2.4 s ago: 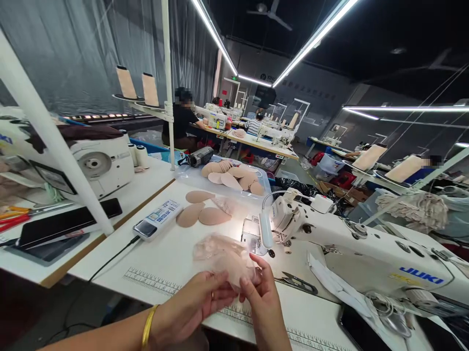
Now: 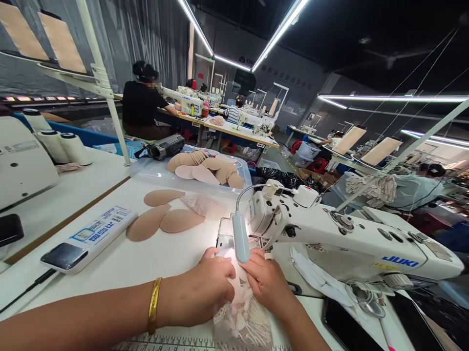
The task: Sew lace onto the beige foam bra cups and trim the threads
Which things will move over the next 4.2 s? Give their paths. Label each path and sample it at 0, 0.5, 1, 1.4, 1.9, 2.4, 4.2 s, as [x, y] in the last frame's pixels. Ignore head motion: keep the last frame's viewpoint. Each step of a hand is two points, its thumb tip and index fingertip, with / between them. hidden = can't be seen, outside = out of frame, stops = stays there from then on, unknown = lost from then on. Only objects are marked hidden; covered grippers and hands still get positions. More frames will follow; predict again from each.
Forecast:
lace-covered beige bra cup: [239, 300] [245, 300] [245, 297] [239, 287] [234, 278] [233, 268] [233, 261]
left hand: [221, 295]/[217, 310] [227, 292]/[223, 305] [222, 289]/[218, 299] [214, 272]/[215, 279] unknown
right hand: [253, 269]/[237, 271] [255, 265]/[237, 260] [256, 264]/[238, 259] [256, 264]/[239, 258] [255, 271]/[249, 284] [259, 259]/[246, 252] [251, 262]/[239, 254]

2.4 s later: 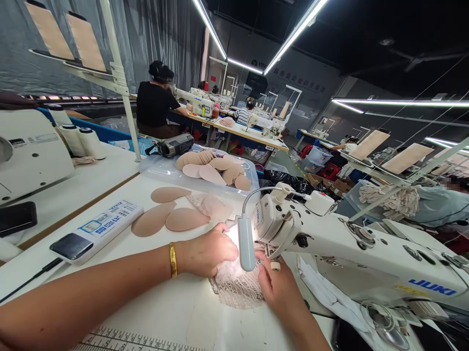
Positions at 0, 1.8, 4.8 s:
left hand: [226, 262]/[226, 269] [223, 260]/[223, 267] [215, 259]/[222, 266]
right hand: [264, 266]/[250, 257] [255, 269]/[243, 258] [261, 265]/[258, 266]

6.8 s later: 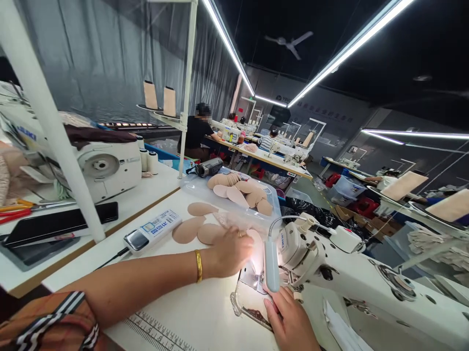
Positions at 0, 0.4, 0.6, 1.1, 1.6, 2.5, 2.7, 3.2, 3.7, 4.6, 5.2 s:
sheer pale pink lace piece: [230, 220] [230, 233] [229, 242] [212, 301] [218, 328] [199, 330] [199, 329] [190, 339] outside [224, 261] [219, 265]
beige teardrop foam pad: [188, 230] [188, 230] [188, 230] [188, 230] [188, 230] [186, 225] [195, 224] [224, 290] outside [239, 279] [243, 286]
right hand: [269, 298]/[261, 291] [263, 304]/[255, 299] [240, 313]/[236, 299] [253, 295]/[240, 307] [249, 312]/[243, 314] [247, 300]/[254, 282] [251, 297]/[260, 280] [261, 287]/[264, 279] outside/[253, 335] [261, 295]/[255, 308] [271, 305]/[256, 298]

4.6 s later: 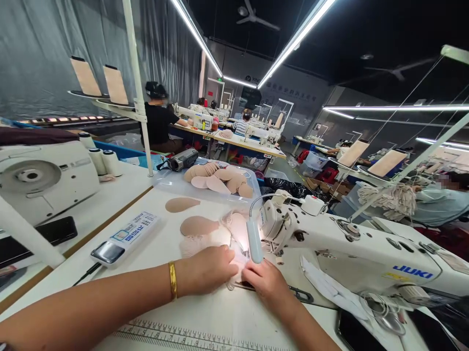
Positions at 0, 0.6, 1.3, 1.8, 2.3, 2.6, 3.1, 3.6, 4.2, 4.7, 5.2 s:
sheer pale pink lace piece: [213, 251] [211, 253] [215, 250] [223, 250] [223, 250] [207, 258] [212, 325] [220, 325] [229, 313] [237, 297] [239, 300]
beige teardrop foam pad: [229, 263] [237, 261] [240, 262] [245, 260] [242, 261] [233, 281] outside [216, 350] [230, 330] [242, 310] [246, 275]
left hand: [222, 270]/[219, 277] [229, 269]/[225, 275] [236, 268]/[237, 272] unknown
right hand: [249, 271]/[246, 284] [259, 276]/[245, 275] [259, 274]/[247, 272] [262, 269]/[257, 277] [259, 268]/[255, 276] [242, 266]/[242, 253] [232, 328]/[249, 281] [243, 316]/[256, 276] [246, 311]/[258, 272] [242, 324]/[258, 271] [261, 272]/[248, 275]

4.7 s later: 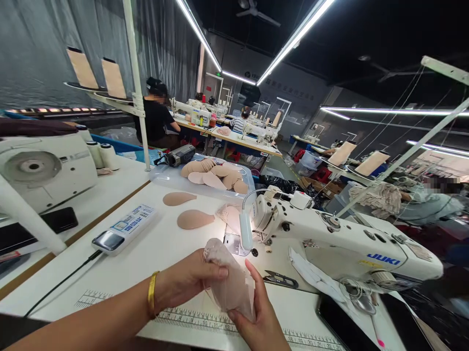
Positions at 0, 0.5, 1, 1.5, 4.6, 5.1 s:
sheer pale pink lace piece: [229, 279] [231, 284] [236, 281] [236, 278] [241, 261] [240, 255]
beige teardrop foam pad: [232, 283] [236, 266] [238, 263] [238, 260] [239, 266] [240, 260]
left hand: [232, 274]/[237, 268] [222, 279]/[218, 279] [226, 274]/[222, 277] [226, 267]/[224, 274] unknown
right hand: [232, 303]/[249, 259] [252, 261]/[240, 264] [257, 258]/[241, 254] [258, 259]/[241, 253] [254, 256]/[243, 252] [260, 257]/[245, 250]

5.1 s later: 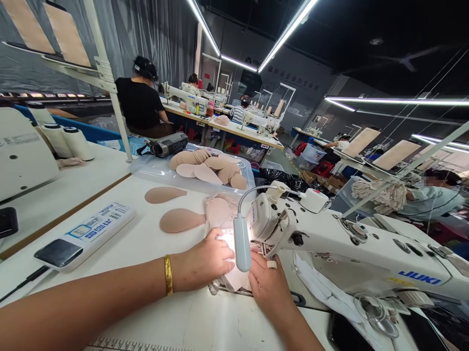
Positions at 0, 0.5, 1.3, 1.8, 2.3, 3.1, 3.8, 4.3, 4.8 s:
lace-covered beige bra cup: [221, 211] [221, 211] [221, 211] [221, 211] [221, 211] [183, 236] [182, 241] [181, 244] hidden
sheer pale pink lace piece: [234, 267] [235, 266] [237, 269] [232, 256] [230, 247] [226, 231] [223, 222] [221, 215] hidden
beige teardrop foam pad: [234, 273] [236, 272] [237, 273] [232, 258] [230, 249] [227, 233] [224, 224] [221, 217] hidden

